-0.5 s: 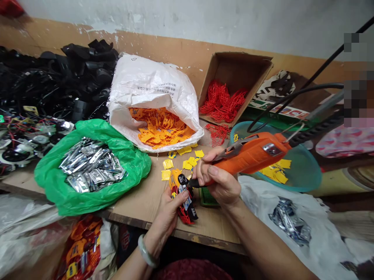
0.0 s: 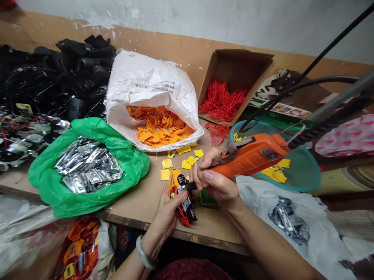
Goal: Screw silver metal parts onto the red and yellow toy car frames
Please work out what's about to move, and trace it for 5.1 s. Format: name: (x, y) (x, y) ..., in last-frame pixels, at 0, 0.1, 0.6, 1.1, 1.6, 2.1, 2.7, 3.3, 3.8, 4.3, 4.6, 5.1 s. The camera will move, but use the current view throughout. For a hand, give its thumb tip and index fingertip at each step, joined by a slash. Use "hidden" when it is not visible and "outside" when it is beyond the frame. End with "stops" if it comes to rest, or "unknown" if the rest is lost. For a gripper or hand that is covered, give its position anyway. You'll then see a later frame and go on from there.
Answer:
red and yellow toy car frame: (182, 199) (182, 198) (182, 199) (172, 202) (169, 203) (172, 198) (175, 189) (178, 190) (176, 190) stops
orange electric screwdriver: (244, 159) (243, 158) (234, 159) (260, 123) stops
silver metal part: (184, 199) (185, 199) (187, 202) (175, 202) (176, 201) (182, 190) (183, 179) (184, 178) (183, 181) stops
left hand: (189, 190)/(186, 183) (189, 190)/(186, 183) (193, 192)/(188, 181) (174, 192)/(174, 187) (174, 193)/(171, 186) (179, 184)/(174, 180) (172, 174)/(179, 173) (176, 172)/(182, 172) (177, 174)/(176, 173) (175, 176)/(168, 175) stops
right hand: (204, 172)/(206, 166) (203, 174)/(204, 169) (197, 182)/(197, 173) (227, 184)/(248, 169) (180, 213)/(173, 208) (190, 196)/(182, 188) (191, 185)/(184, 180) (192, 181)/(186, 177) (191, 185)/(184, 182) (191, 190)/(185, 184) stops

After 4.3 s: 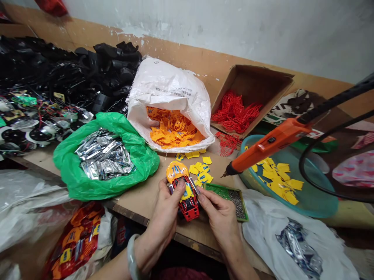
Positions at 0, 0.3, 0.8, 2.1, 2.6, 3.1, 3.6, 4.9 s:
red and yellow toy car frame: (183, 191) (183, 190) (182, 190) (181, 198) (185, 208) (189, 204) (191, 206) (186, 194)
silver metal part: (193, 186) (193, 186) (192, 185) (183, 193) (186, 205) (190, 201) (191, 204) (191, 195)
left hand: (186, 177)/(177, 176) (187, 178)/(176, 176) (186, 178)/(175, 176) (192, 195)/(186, 185) (193, 205)/(189, 193) (196, 198)/(193, 188) (197, 202)/(196, 191) (195, 193)/(188, 185)
right hand: (199, 194)/(194, 187) (198, 194)/(194, 188) (196, 193)/(192, 188) (192, 198)/(189, 193) (189, 200)/(194, 191) (191, 192)/(195, 188) (191, 192)/(195, 190) (194, 204)/(192, 195)

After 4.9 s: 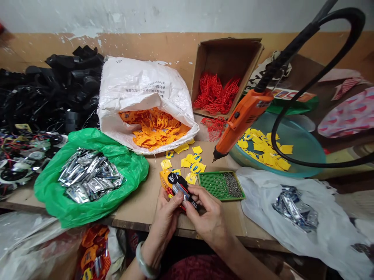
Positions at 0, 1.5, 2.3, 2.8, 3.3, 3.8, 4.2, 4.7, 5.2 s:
orange electric screwdriver: (241, 121) (241, 121) (241, 121) (241, 121) (238, 127) (226, 144) (218, 146) (220, 147) (213, 152)
left hand: (184, 190)/(179, 182) (179, 193)/(175, 185) (178, 194)/(174, 185) (185, 187)/(184, 180) (185, 190)/(184, 184) (185, 190)/(185, 180) stops
right hand: (187, 199)/(184, 191) (183, 202)/(181, 198) (185, 202)/(181, 199) (219, 168)/(224, 159) (215, 147)/(222, 132) (195, 154)/(196, 151) (191, 157)/(194, 151) (190, 160)/(194, 154) (177, 182)/(182, 173)

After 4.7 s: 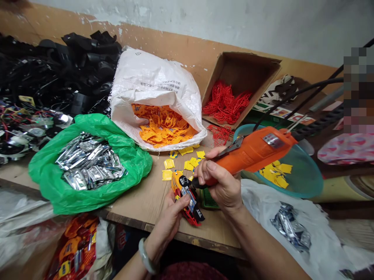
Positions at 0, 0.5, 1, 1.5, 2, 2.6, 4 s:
red and yellow toy car frame: (186, 199) (186, 199) (187, 199) (188, 200) (188, 199) (187, 198) (173, 197)
orange electric screwdriver: (247, 155) (241, 159) (273, 164) (275, 175) (277, 181) (278, 206) (281, 130)
silver metal part: (189, 198) (189, 198) (189, 197) (190, 197) (190, 197) (191, 194) (176, 195)
left hand: (192, 194)/(189, 183) (194, 194)/(191, 183) (193, 193)/(190, 187) (193, 193)/(192, 188) (195, 193)/(192, 186) (197, 192)/(192, 183) (180, 192)/(174, 184)
right hand: (208, 163)/(211, 158) (193, 183)/(196, 175) (223, 171)/(221, 165) (222, 183)/(220, 174) (216, 191)/(218, 184) (204, 216)/(210, 211) (185, 214)/(187, 200)

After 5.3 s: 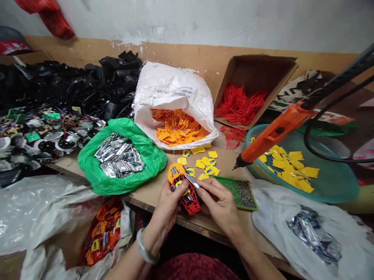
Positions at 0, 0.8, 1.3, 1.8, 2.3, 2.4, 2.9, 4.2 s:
red and yellow toy car frame: (183, 189) (189, 185) (187, 186) (180, 192) (165, 199) (165, 199) (170, 198) (214, 214)
silver metal part: (192, 181) (200, 179) (198, 182) (200, 181) (190, 189) (189, 189) (185, 191) (188, 193)
left hand: (189, 179)/(185, 175) (196, 176)/(184, 174) (192, 175)/(183, 176) (180, 184)/(180, 179) (159, 194)/(170, 185) (159, 194)/(170, 185) (167, 196)/(174, 184) (212, 206)/(216, 199)
right hand: (199, 189)/(192, 181) (204, 186)/(200, 180) (202, 188)/(198, 184) (206, 185)/(203, 185) (193, 194)/(189, 190) (193, 194)/(189, 191) (189, 200)/(183, 196) (303, 228)/(297, 215)

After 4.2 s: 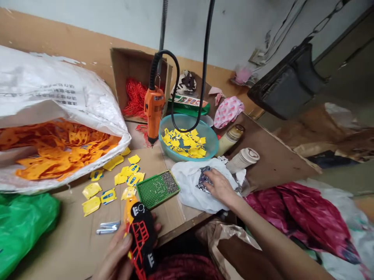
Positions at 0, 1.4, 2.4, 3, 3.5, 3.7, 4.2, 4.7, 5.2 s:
red and yellow toy car frame: (140, 232) (133, 229) (105, 223) (107, 221) (67, 262) (68, 269) outside outside outside
silver metal part: hidden (150, 213) (132, 198) (136, 195) (121, 212) (113, 212) (94, 218) hidden hidden
left hand: (133, 227)/(142, 210) (127, 226)/(134, 211) (98, 218)/(106, 202) (98, 216)/(107, 199) (52, 260)/(75, 237) (48, 265)/(75, 242) outside/(63, 250) outside outside
right hand: (206, 183)/(202, 176) (152, 213)/(151, 207) (134, 200)/(132, 195) (137, 196)/(135, 194) (123, 212)/(124, 210) (114, 213)/(116, 212) (101, 218)/(93, 217) (20, 240)/(8, 245) outside

